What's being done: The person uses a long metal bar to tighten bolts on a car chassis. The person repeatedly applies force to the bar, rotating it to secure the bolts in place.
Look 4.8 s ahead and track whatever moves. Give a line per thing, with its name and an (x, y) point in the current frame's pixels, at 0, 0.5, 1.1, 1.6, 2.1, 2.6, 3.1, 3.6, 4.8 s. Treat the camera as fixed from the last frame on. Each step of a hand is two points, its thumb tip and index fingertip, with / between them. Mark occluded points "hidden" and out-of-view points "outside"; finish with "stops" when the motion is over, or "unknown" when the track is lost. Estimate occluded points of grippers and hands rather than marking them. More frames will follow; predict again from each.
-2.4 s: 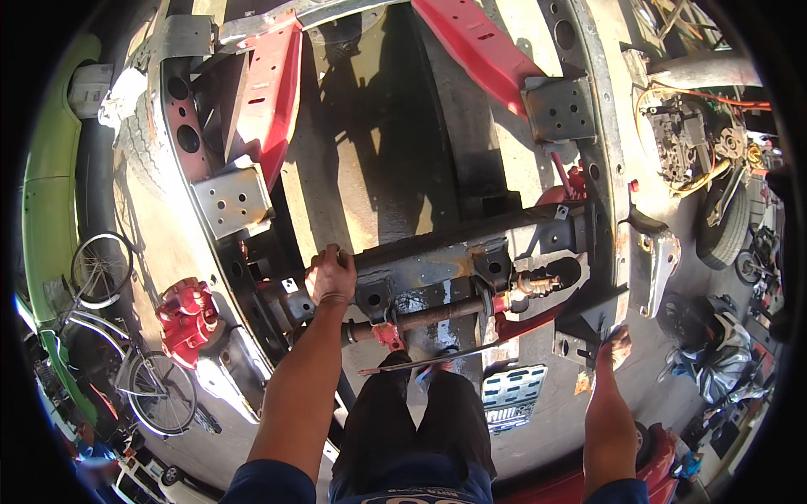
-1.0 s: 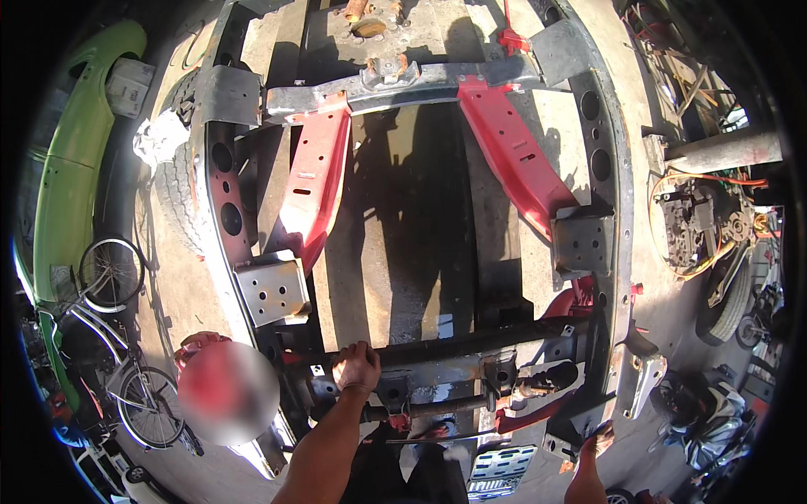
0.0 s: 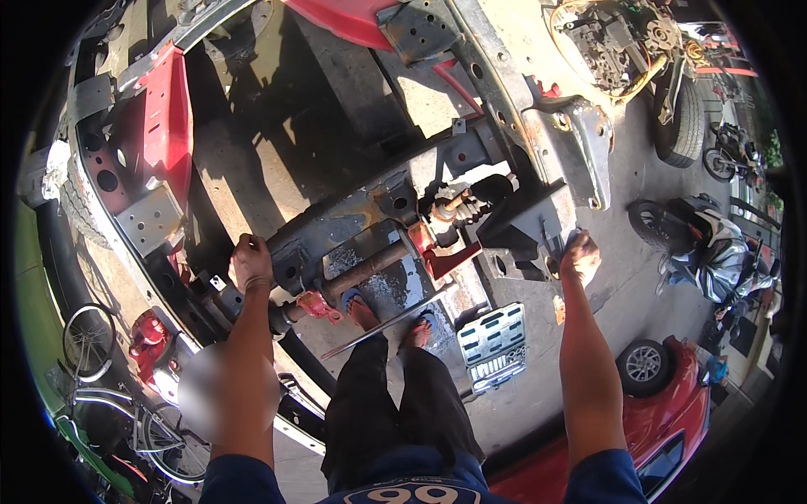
long chrome breaker bar with socket extension: (388, 323) (388, 323) (394, 299) (379, 313) (385, 310) (393, 306) (402, 297) (392, 311) (403, 366)
left hand: (254, 236)/(254, 242) (329, 291)/(325, 277) (352, 339)/(341, 339) (333, 338)/(324, 337) (335, 328)/(328, 325) (340, 321)/(334, 313) (352, 297)/(350, 289) (353, 336)/(347, 336) (393, 429)/(373, 428)
right hand: (584, 230)/(578, 238) (583, 224)/(574, 231) (466, 278)/(470, 266) (428, 251)/(431, 250) (425, 253)/(436, 248) (435, 256)/(448, 252) (435, 254)/(447, 262) (430, 260)/(439, 243) (423, 262)/(422, 264)

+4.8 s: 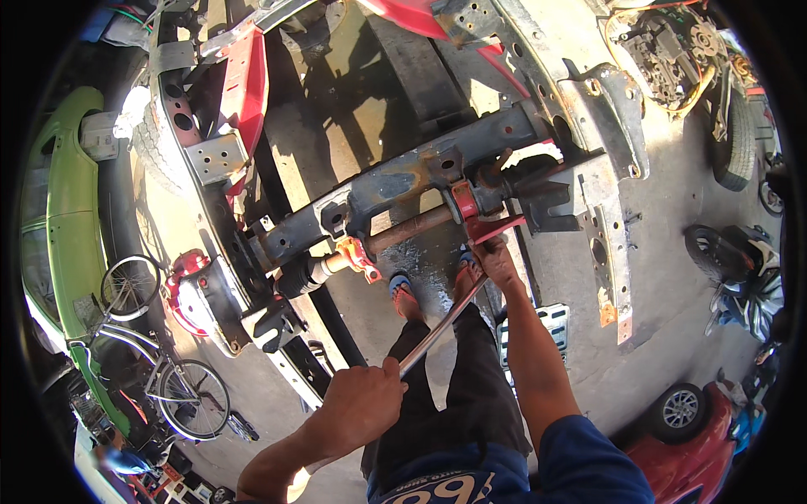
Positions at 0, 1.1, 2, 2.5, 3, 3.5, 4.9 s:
long chrome breaker bar with socket extension: (431, 338) (419, 308) (445, 280) (433, 292) (423, 325) (450, 332) (419, 303)
left hand: (401, 390)/(380, 384) (364, 332)/(363, 326) (399, 294)/(398, 287) (391, 310)/(387, 311) (381, 362)/(373, 359) (427, 396)/(404, 390) (368, 326)/(364, 322)
right hand: (470, 240)/(469, 242) (476, 239)/(488, 238) (485, 240)/(494, 253) (482, 243)/(488, 236) (477, 253)/(476, 235) (465, 239)/(465, 236) (476, 242)/(484, 242)

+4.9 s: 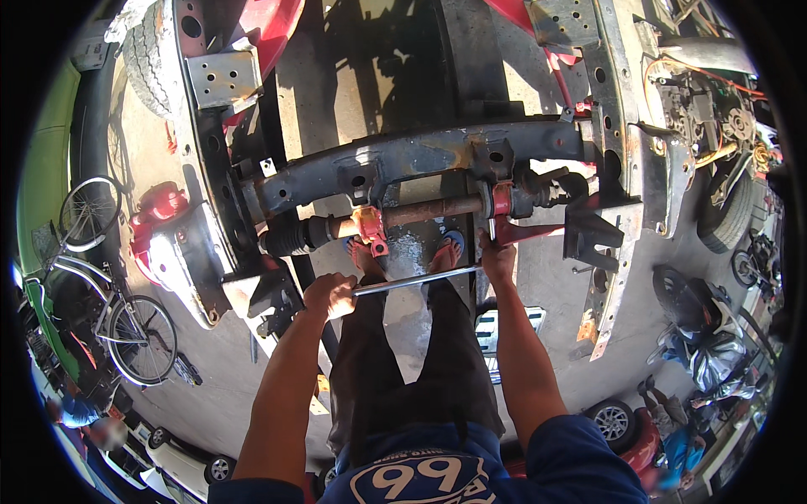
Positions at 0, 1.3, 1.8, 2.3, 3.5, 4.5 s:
long chrome breaker bar with socket extension: (411, 281) (437, 271) (433, 277) (417, 311) (408, 289) (425, 284)
left hand: (353, 296)/(348, 290) (384, 266)/(386, 263) (387, 286)/(383, 282) (370, 339)/(357, 333) (353, 320)/(341, 313) (359, 306)/(360, 301)
right hand: (481, 232)/(487, 233) (498, 232)/(505, 241) (492, 232)/(500, 238) (483, 249)/(490, 242) (469, 230)/(470, 221) (484, 226)/(490, 222)

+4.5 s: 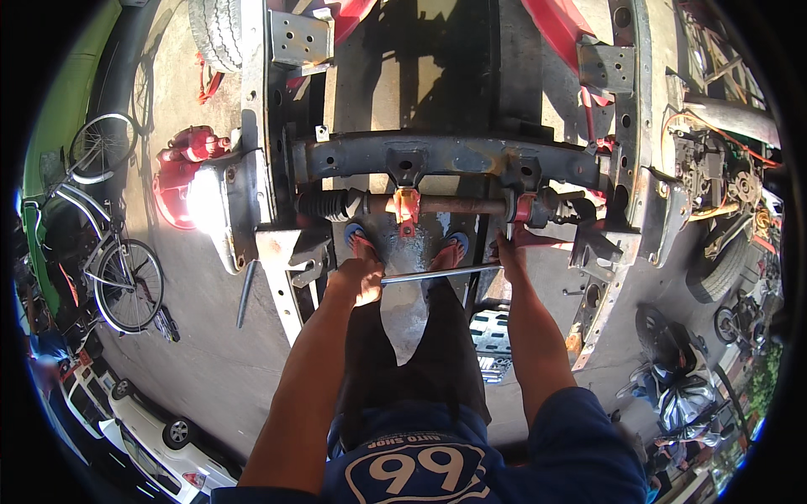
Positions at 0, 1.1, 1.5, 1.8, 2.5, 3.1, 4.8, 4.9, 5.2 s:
long chrome breaker bar with socket extension: (435, 273) (451, 262) (436, 282) (426, 292) (459, 303) (421, 270) (433, 268) stops
left hand: (373, 282)/(373, 278) (404, 252)/(404, 246) (382, 299)/(375, 293) (379, 316)/(369, 307) (451, 354)/(433, 340) (360, 286)/(357, 274) (370, 273)/(368, 266) (370, 272)/(368, 264) (379, 262)/(378, 255)
right hand: (496, 231)/(501, 229) (512, 237)/(518, 246) (500, 236)/(506, 233) (491, 241)/(497, 237) (494, 225)/(493, 220) (491, 229)/(490, 226) (498, 230)/(504, 234) (498, 231)/(505, 235) (503, 237)/(509, 243)

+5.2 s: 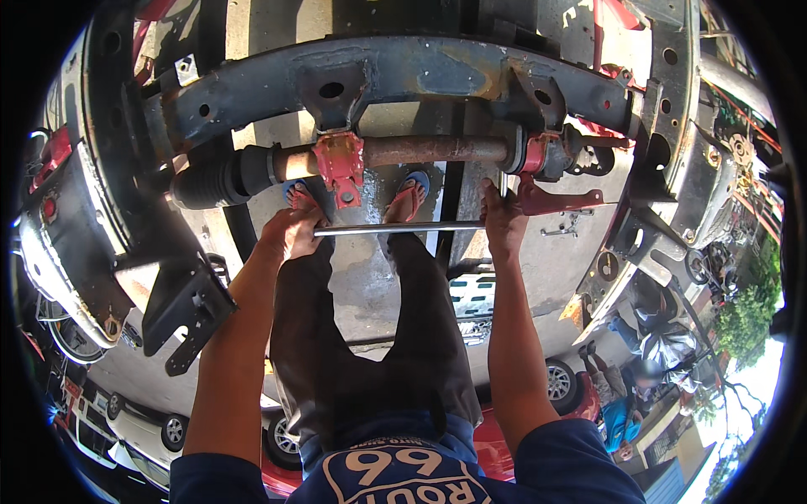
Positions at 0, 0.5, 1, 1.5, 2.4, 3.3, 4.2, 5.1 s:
long chrome breaker bar with socket extension: (396, 227) (417, 217) (407, 213) (383, 243) (458, 337) (359, 252) (390, 248) (401, 231)
left hand: (320, 232)/(317, 222) (355, 198)/(351, 196) (346, 209)/(339, 206) (317, 272)/(306, 260) (473, 441)/(442, 437) (285, 303)/(270, 292) (317, 280)/(308, 269) (314, 250)/(314, 240)
right hand: (485, 184)/(493, 192) (495, 189)/(498, 210) (489, 183)/(493, 190) (476, 178)/(482, 172) (478, 183)/(469, 180) (442, 175)/(442, 169) (485, 176)/(486, 183) (481, 176)/(489, 195)

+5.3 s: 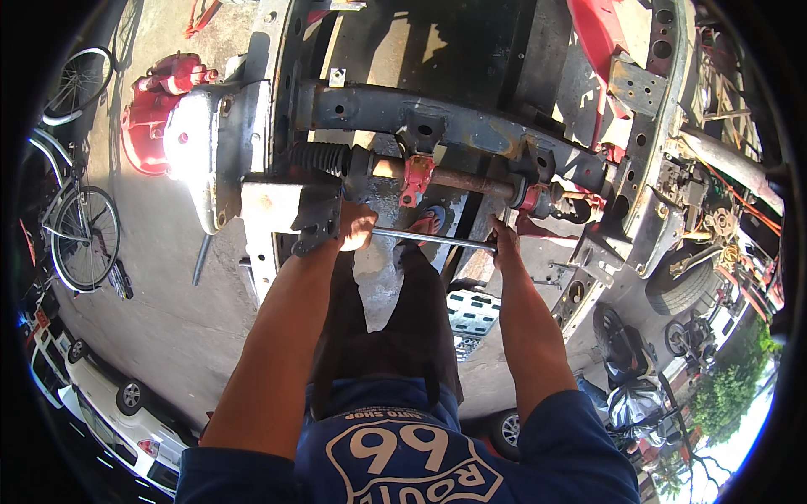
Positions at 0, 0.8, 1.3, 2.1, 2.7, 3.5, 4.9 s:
long chrome breaker bar with socket extension: (429, 238) (438, 235) (425, 233) (409, 265) (448, 295) (444, 288) (418, 241)
left hand: (360, 234)/(360, 228) (385, 214)/(391, 205) (370, 225)/(365, 217) (353, 290)/(341, 280) (461, 360)/(447, 352) (445, 342)/(426, 326) (352, 252)/(342, 244)
right hand: (491, 216)/(496, 232) (498, 221)/(494, 239) (493, 214)/(493, 231) (487, 220)/(491, 212) (487, 212)/(478, 209) (496, 212)/(483, 215) (490, 213)/(487, 209)

